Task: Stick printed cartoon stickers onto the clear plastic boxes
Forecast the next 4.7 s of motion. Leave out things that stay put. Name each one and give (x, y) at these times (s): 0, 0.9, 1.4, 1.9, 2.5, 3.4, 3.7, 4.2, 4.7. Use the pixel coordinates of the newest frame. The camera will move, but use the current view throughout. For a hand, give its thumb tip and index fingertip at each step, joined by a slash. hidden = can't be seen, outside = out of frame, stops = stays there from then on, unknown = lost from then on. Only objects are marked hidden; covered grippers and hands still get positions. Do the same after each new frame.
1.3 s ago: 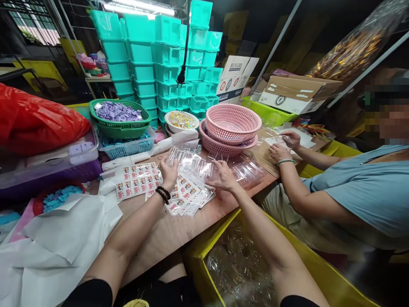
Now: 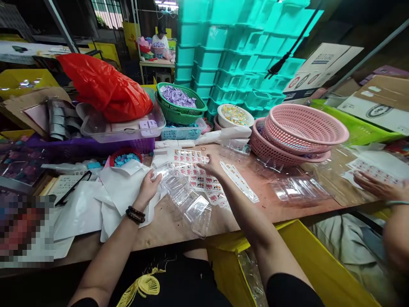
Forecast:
cartoon sticker sheet: (190, 167) (196, 145) (194, 246) (181, 274) (183, 254) (126, 244) (148, 247) (151, 237) (152, 236)
cartoon sticker: hidden hidden hidden hidden hidden (206, 188) (182, 178) (175, 177) (174, 176)
left hand: (161, 174)/(154, 169) (175, 161)/(169, 154) (192, 217)/(198, 210) (186, 248)/(184, 241) (187, 244)/(187, 218) (150, 193)/(156, 206) (168, 198)/(167, 193) (168, 195)/(169, 191) (167, 194)/(168, 189)
right hand: (195, 164)/(202, 156) (214, 150)/(219, 152) (209, 205)/(212, 207) (191, 242)/(197, 243) (196, 234)/(190, 234) (213, 185)/(218, 187) (185, 174)/(193, 175) (177, 173)/(182, 173) (177, 173)/(181, 172)

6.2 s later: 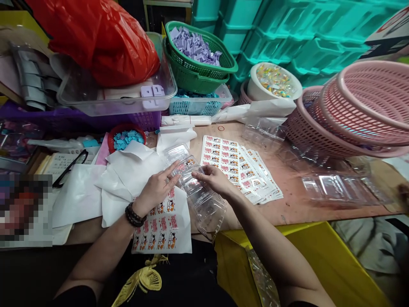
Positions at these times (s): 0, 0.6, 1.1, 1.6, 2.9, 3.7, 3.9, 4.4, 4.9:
cartoon sticker sheet: (162, 223) (163, 220) (177, 213) (176, 202) (169, 221) (173, 222) (173, 222) (170, 223) (170, 224)
left hand: (179, 175)/(178, 160) (167, 166)/(161, 153) (166, 182)/(166, 182) (170, 195)/(148, 170) (165, 203)/(169, 202) (167, 200)/(180, 181) (167, 201)/(181, 178) (167, 200)/(184, 175) (167, 203)/(186, 176)
right hand: (190, 172)/(197, 175) (194, 171)/(201, 165) (202, 187)/(201, 161) (198, 200)/(201, 197) (193, 172)/(201, 176) (190, 171)/(195, 172) (190, 172)/(195, 173) (189, 173)/(195, 170) (213, 190)/(212, 182)

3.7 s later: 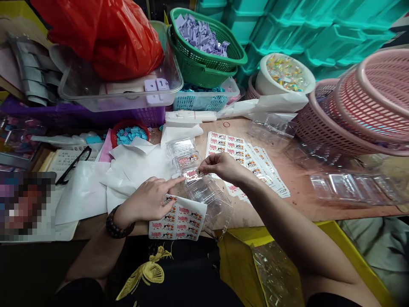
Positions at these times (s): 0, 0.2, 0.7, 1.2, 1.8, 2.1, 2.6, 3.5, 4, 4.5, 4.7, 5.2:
cartoon sticker sheet: (178, 220) (178, 220) (174, 220) (175, 222) (162, 234) (201, 247) (196, 238) (182, 226) (141, 258) (142, 258) (142, 258) (146, 258)
cartoon sticker: hidden hidden hidden hidden hidden hidden hidden (231, 211) (210, 208) (208, 209) stops
left hand: (172, 199)/(185, 179) (173, 199)/(187, 176) (172, 198)/(190, 173) (172, 201)/(192, 174) (150, 215)/(157, 202) (195, 236)/(200, 209) (200, 239)/(198, 235) (165, 227)/(166, 224) (179, 210)/(183, 210) (184, 215)/(190, 215) (184, 216)/(191, 214) (188, 220)/(203, 209)
right hand: (195, 169)/(201, 170) (196, 170)/(201, 171) (194, 170)/(201, 168) (219, 189)/(218, 180) (220, 219)/(226, 205) (216, 254)/(216, 220) (216, 249)/(214, 239) (242, 218)/(242, 217) (213, 206)/(221, 210) (212, 206)/(217, 209) stops

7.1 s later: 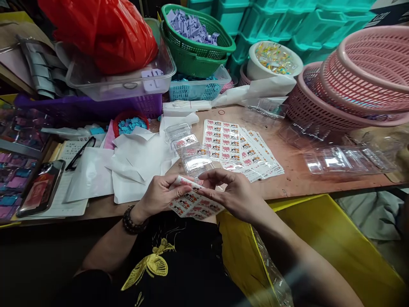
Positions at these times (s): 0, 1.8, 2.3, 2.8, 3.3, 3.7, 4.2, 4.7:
row of clear plastic boxes: (191, 153) (191, 153) (198, 161) stops
cartoon sticker sheet: (194, 201) (174, 198) (180, 203) (179, 201) (180, 199) (182, 202) (176, 198) (176, 200)
left hand: (192, 189)/(192, 185) (186, 160)/(179, 156) (192, 162)/(187, 157) (193, 163)/(182, 150) (196, 161)/(183, 149) (194, 161)/(185, 159) (196, 162)/(191, 163) (194, 162)/(184, 157)
right hand: (196, 188)/(196, 185) (199, 155)/(219, 133) (198, 153)/(218, 135) (201, 151)/(213, 130) (202, 151)/(209, 131) (205, 150)/(212, 131) (205, 148)/(211, 130) (209, 141)/(215, 123)

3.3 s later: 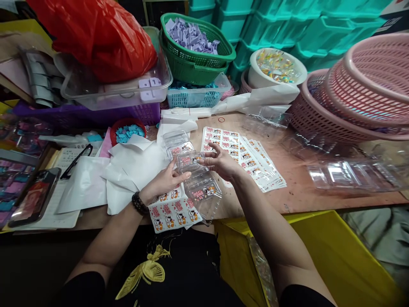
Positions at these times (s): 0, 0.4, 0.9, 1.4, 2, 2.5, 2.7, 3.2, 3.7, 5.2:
cartoon sticker sheet: (174, 211) (176, 214) (170, 211) (170, 212) (170, 222) (164, 222) (163, 222) (162, 221) (161, 220) (178, 231)
cartoon sticker: (203, 193) (203, 193) (203, 193) (203, 193) (203, 193) (203, 193) (203, 193) (203, 193) (203, 193) (213, 213)
cartoon sticker: (192, 159) (194, 159) (193, 158) (193, 160) (192, 170) (193, 172) (193, 172) (193, 171) (194, 172) (206, 187)
left hand: (191, 173)/(180, 158) (190, 172)/(181, 169) (191, 173)/(187, 174) (190, 173)/(181, 166) (186, 178)/(175, 164) (181, 183)/(181, 165) (182, 184)/(182, 164) (182, 185)/(183, 163) (188, 190)/(192, 170) (200, 197)/(205, 183)
right hand: (199, 162)/(207, 140) (201, 162)/(210, 141) (201, 159)/(210, 139) (206, 153)/(212, 133) (197, 167)/(201, 169) (197, 167)/(201, 171) (198, 166)/(200, 170) (196, 166)/(199, 170) (194, 169)/(199, 165) (215, 207)/(218, 214)

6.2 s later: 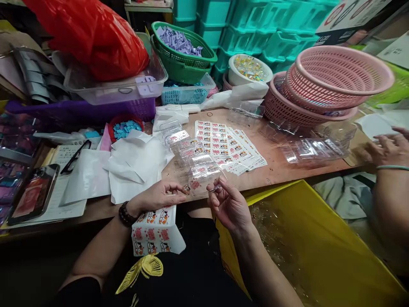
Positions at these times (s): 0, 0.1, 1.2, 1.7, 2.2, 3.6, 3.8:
cartoon sticker sheet: (156, 231) (158, 229) (111, 243) (136, 233) (149, 244) (169, 239) (174, 239)
cartoon sticker: (192, 186) (190, 185) (126, 161) (124, 154) (159, 156) (216, 156) (208, 159)
clear plastic box: (204, 183) (202, 183) (163, 183) (163, 183) (163, 183) (176, 171) (173, 173)
left hand: (188, 198)/(186, 197) (186, 194)/(179, 198) (117, 180)/(129, 177) (129, 171)/(134, 164) (159, 178)/(170, 168) (182, 195)/(177, 171) (178, 185)/(176, 166)
right hand: (221, 177)/(216, 185) (218, 178)/(215, 186) (172, 200)/(169, 185) (170, 183)/(171, 178) (157, 163)/(162, 163) (187, 169)/(206, 161) (180, 171)/(199, 163)

